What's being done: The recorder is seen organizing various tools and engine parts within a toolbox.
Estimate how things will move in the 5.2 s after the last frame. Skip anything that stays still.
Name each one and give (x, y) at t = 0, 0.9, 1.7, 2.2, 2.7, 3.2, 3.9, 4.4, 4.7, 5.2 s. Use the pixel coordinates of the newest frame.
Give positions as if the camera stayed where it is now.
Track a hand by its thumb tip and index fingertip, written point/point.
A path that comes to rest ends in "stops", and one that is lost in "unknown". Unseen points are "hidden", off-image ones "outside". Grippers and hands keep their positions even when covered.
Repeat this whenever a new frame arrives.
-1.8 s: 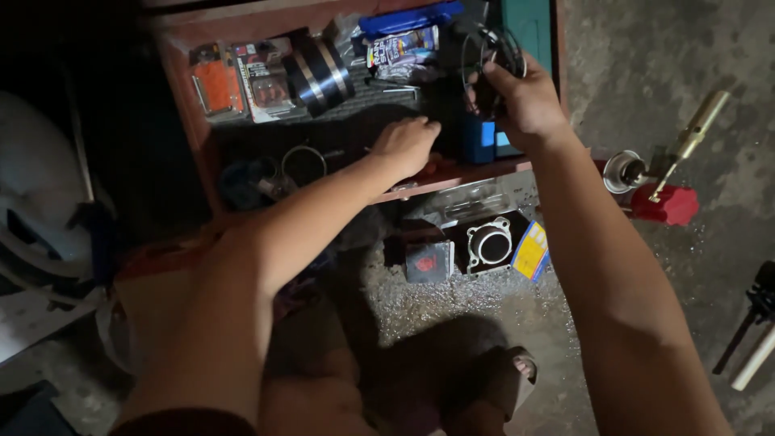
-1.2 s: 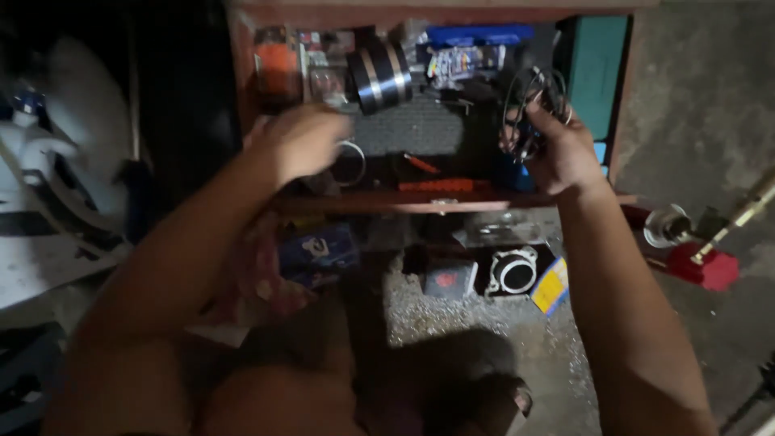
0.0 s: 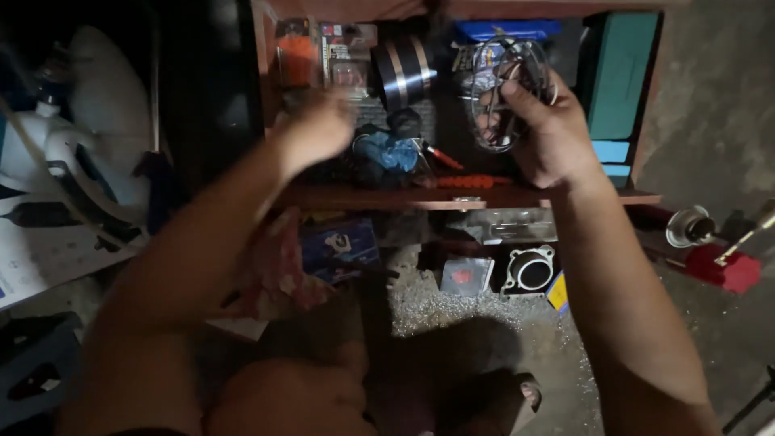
bundle of coiled wires: (506, 91) (361, 98) (290, 123) (295, 135) (303, 138) (282, 144) (305, 146) (306, 134) (308, 140) (292, 146)
left hand: (355, 119)/(355, 119) (411, 237)/(409, 194) (290, 164)/(283, 125) (285, 145)/(276, 137) (278, 134)/(288, 123) (274, 136)/(271, 127) (290, 142)/(299, 131) (290, 130)/(283, 133) (293, 131)/(292, 129) (294, 113)/(301, 106)
right hand: (509, 90)/(508, 78) (353, 102)/(351, 81) (310, 135)/(308, 116) (353, 142)/(342, 128) (351, 155)/(348, 134) (310, 157)/(299, 120) (376, 157)/(361, 137) (340, 132)/(330, 115) (342, 139)/(326, 115) (353, 127)/(360, 117)

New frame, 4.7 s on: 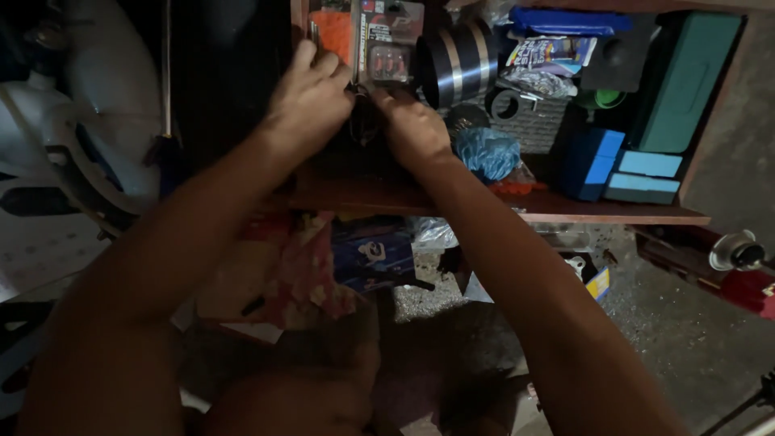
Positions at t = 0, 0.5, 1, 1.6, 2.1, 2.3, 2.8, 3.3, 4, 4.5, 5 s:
knotted blue plastic bag: (487, 153) (487, 153) (487, 153) (519, 160) (516, 163) (514, 165) (507, 171) stops
small metal pin: hidden (367, 89) (347, 98) hidden hidden hidden hidden hidden hidden hidden hidden
left hand: (339, 100)/(337, 99) (357, 83)/(364, 75) (350, 69)/(368, 69) (389, 168)/(381, 173) (357, 145)/(339, 156) (351, 139)/(358, 139) (343, 148)/(358, 151) (333, 116)/(336, 110) (334, 156)/(325, 166) (329, 156)/(322, 165) (338, 94)/(334, 87)
right hand: (389, 115)/(374, 85) (428, 107)/(437, 96) (418, 136)/(423, 122) (444, 146)/(426, 134) (467, 153)/(456, 134) (471, 149)/(455, 129) (487, 165)/(484, 132) (394, 170)/(376, 149) (427, 133)/(421, 117) (413, 150)/(396, 136) (393, 135)/(398, 118)

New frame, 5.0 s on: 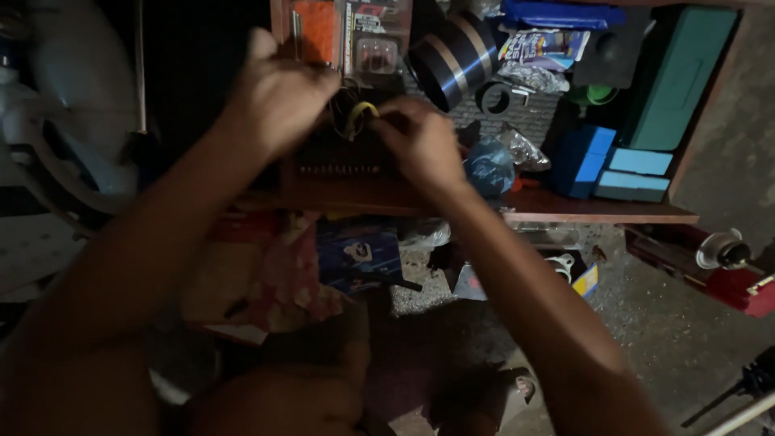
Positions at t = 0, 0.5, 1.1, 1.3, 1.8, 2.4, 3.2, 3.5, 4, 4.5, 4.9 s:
bundle of coiled wires: (344, 111) (347, 93) (350, 97) (350, 104) (351, 122) (357, 111) (357, 112) (357, 113) (357, 104) (336, 92) (336, 92)
knotted blue plastic bag: (489, 167) (489, 167) (489, 167) (489, 167) (489, 167) (489, 167) (489, 167) (489, 167) (489, 167) (485, 173) (514, 168)
large thin metal ring: (426, 152) (426, 152) (426, 152) (426, 152) (426, 152) (426, 152) (426, 152) (426, 152) (426, 152) (461, 154) (525, 130)
round steel bearing: hidden hidden hidden (346, 143) (431, 149) (409, 121) (383, 88) hidden hidden hidden hidden
left hand: (320, 85)/(317, 77) (350, 109)/(356, 106) (338, 99)/(351, 93) (337, 95)/(344, 93) (356, 108)/(350, 100) (345, 88)/(345, 81) (363, 101)/(368, 95) (344, 88)/(350, 75) (359, 75)/(362, 63) (333, 57)/(331, 43) (451, 151)/(465, 89)
right hand: (379, 128)/(383, 110) (409, 140)/(395, 107) (386, 144)/(384, 116) (356, 165)/(363, 123) (424, 167)/(445, 135) (399, 119)/(398, 99) (482, 156)/(464, 129) (392, 124)/(387, 115) (451, 144)/(434, 121) (491, 158)/(474, 136) (537, 135)/(561, 125)

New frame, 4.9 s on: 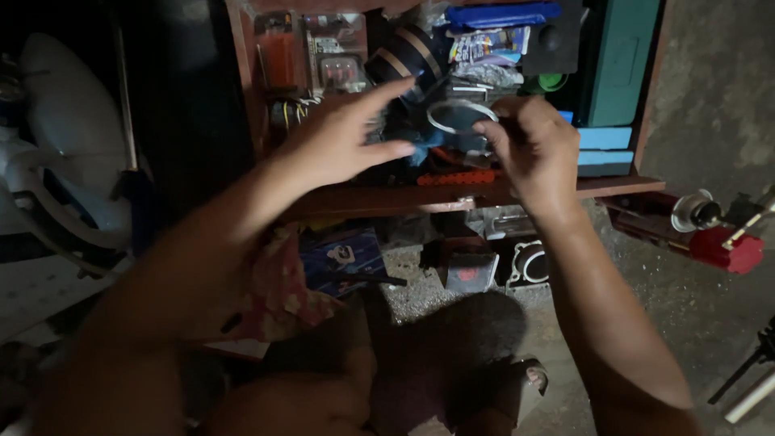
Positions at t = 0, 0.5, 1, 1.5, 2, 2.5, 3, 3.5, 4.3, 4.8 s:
knotted blue plastic bag: (418, 142) (418, 142) (418, 142) (495, 155) (472, 77) (457, 65) (465, 58) (471, 75) (368, 36) (248, 8)
large thin metal ring: (461, 117) (295, 149) (298, 163) stops
small clear bag of parts: (491, 137) (491, 137) (491, 137) (491, 137) (491, 137) (480, 116) (503, 109) (581, 98) (407, 134) (298, 123)
left hand: (405, 148)/(410, 89) (305, 119)/(311, 111) (384, 126)/(376, 121) (467, 143)/(470, 109) (421, 95)/(411, 76) (409, 99)/(401, 67) (415, 94)/(418, 42) (429, 99)/(425, 59) (349, 4)/outside outside
right hand: (479, 121)/(498, 109) (312, 160)/(319, 146) (440, 146)/(421, 142) (603, 100)/(588, 98) (482, 131)/(494, 90) (499, 108)/(502, 96) (521, 103)/(520, 97) (583, 110)/(597, 102) (432, 120)/(425, 113) (304, 109)/(307, 101)

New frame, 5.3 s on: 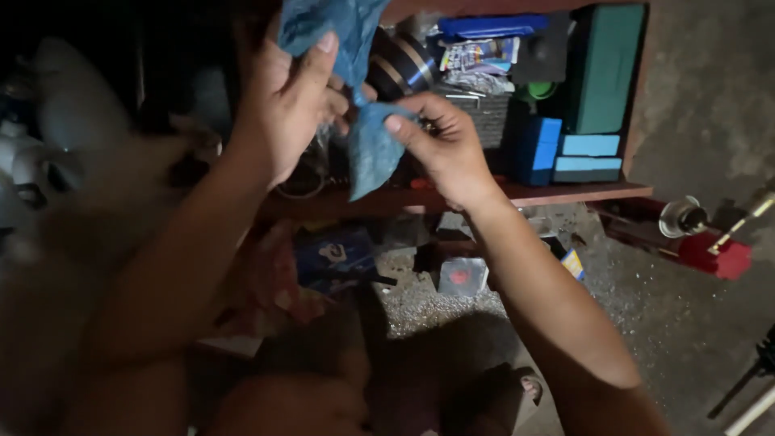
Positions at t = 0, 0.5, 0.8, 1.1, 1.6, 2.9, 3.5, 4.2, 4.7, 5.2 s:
knotted blue plastic bag: (355, 85) (503, 127) (529, 151) (552, 171) (577, 171) (595, 185) (686, 200) (669, 232) (661, 239) (671, 234)
small clear bag of parts: (361, 181) (455, 232) stops
brass-colored coil spring: (429, 125) hidden hidden hidden hidden hidden (722, 242) (729, 255) hidden hidden
left hand: (332, 57)/(334, 28) (452, 133)/(465, 135) (484, 153)/(476, 159) (512, 156)/(516, 162) (553, 184)/(551, 171) (609, 210)/(614, 188) (695, 262)/(707, 245) (707, 301)/(724, 275) (659, 251)/(644, 225) (624, 236)/(616, 224)
right hand: (388, 133)/(386, 117) (530, 144)/(524, 150) (567, 169)/(558, 174) (596, 179)/(583, 184) (604, 191)/(587, 184) (606, 193)/(605, 183) (671, 238)/(686, 223) (676, 250)/(683, 238) (684, 243)/(661, 233) (709, 243)/(699, 233)

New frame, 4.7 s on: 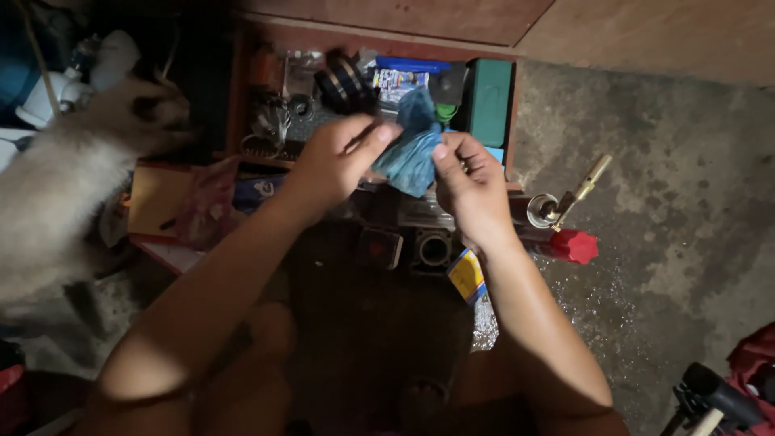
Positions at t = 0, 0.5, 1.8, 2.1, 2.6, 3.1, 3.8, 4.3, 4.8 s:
knotted blue plastic bag: (412, 145) (417, 142) (426, 141) (421, 133) (408, 140) (407, 143) (378, 94) (273, 73) (281, 81)
brass-colored coil spring: hidden hidden hidden hidden (464, 187) (456, 185) (431, 145) (341, 89) (297, 100)
left hand: (391, 138)/(399, 133) (378, 134)/(384, 134) (415, 158)/(421, 147) (419, 161)/(416, 151) (414, 177)/(411, 163) (409, 179)/(405, 167) (356, 109)/(354, 94) (253, 68)/(254, 65) (265, 78)/(269, 74)
right hand: (432, 153)/(426, 153) (440, 149)/(442, 147) (437, 162)/(438, 165) (429, 160)/(437, 154) (428, 176)/(435, 165) (424, 180)/(432, 172) (425, 149)/(413, 131) (343, 80)/(340, 81) (292, 106)/(294, 103)

